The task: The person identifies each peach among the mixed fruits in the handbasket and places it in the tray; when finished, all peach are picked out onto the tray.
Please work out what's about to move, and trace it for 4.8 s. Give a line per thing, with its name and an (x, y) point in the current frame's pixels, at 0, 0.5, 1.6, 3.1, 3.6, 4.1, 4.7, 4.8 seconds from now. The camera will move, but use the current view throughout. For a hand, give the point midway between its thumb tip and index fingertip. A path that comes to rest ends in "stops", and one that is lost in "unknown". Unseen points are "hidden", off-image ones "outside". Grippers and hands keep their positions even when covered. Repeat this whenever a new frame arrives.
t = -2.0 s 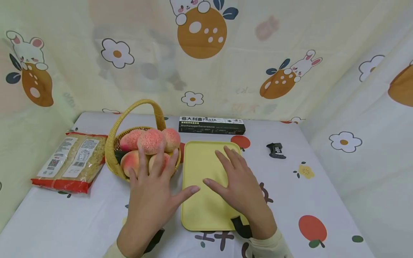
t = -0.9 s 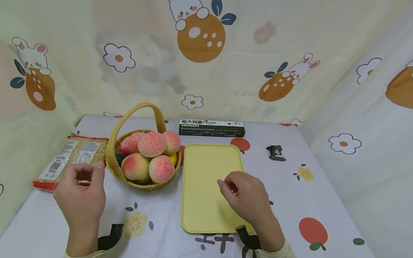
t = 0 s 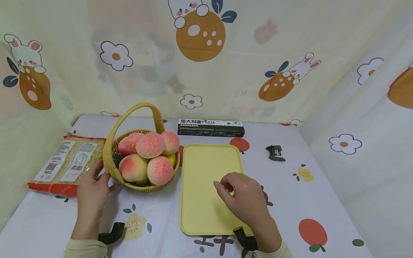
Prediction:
pink speckled peach: (150, 145) (150, 145) (150, 145) (147, 146) (147, 145) (147, 145) (157, 136) (168, 135)
right hand: (225, 184) (221, 183) (162, 151) (148, 146) (148, 146) (149, 146) (158, 136) (168, 135)

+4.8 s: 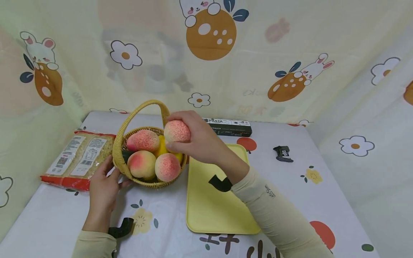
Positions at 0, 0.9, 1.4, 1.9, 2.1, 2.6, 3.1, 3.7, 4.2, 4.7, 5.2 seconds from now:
pink speckled peach: (177, 133) (221, 155) (205, 146) (203, 146) stops
right hand: (176, 133) (219, 153) (206, 146) (204, 146) (203, 147) (202, 149) (203, 148) (201, 146) (206, 147) (214, 150) (219, 155)

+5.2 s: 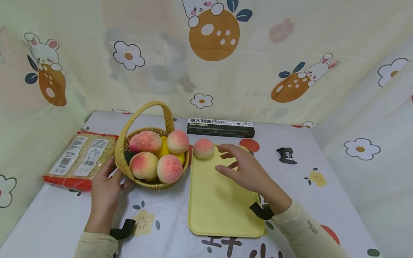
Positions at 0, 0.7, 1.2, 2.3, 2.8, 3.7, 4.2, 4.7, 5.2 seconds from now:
pink speckled peach: (170, 168) (170, 168) (170, 168) (168, 170) (168, 170) (168, 170) (168, 171) (169, 171) (171, 179)
right hand: (222, 157) (222, 172) (194, 170) (166, 171) (167, 170) (168, 170) (168, 170) (168, 171) (170, 179)

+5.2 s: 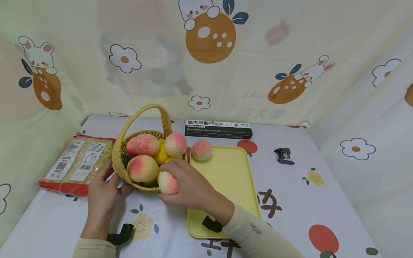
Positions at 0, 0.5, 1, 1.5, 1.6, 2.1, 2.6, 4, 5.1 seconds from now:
pink speckled peach: (170, 182) (196, 188) (224, 179) (235, 159) (234, 156) (227, 152) stops
right hand: (169, 182) (193, 187) (222, 177) (233, 157) (232, 155) (225, 151) (224, 151) (240, 155) (231, 171)

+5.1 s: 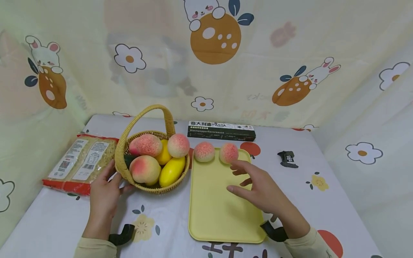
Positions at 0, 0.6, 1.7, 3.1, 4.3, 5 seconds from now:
pink and cream peach: (178, 145) (178, 145) (177, 145) (175, 147) (181, 143) (216, 165)
right hand: (234, 174) (203, 158) (177, 145) (176, 148) (181, 145) (214, 165)

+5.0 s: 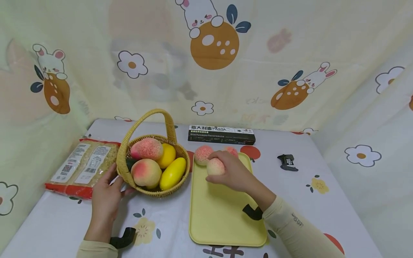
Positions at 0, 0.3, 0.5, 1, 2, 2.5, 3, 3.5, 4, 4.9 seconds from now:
pink and cream peach: (216, 168) (223, 174) (220, 177) (206, 179) (204, 180) (210, 180) (213, 176) (217, 171) stops
right hand: (214, 167) (221, 173) (218, 176) (205, 179) (203, 177) (209, 178) (211, 174) (217, 172) (217, 166) (171, 167)

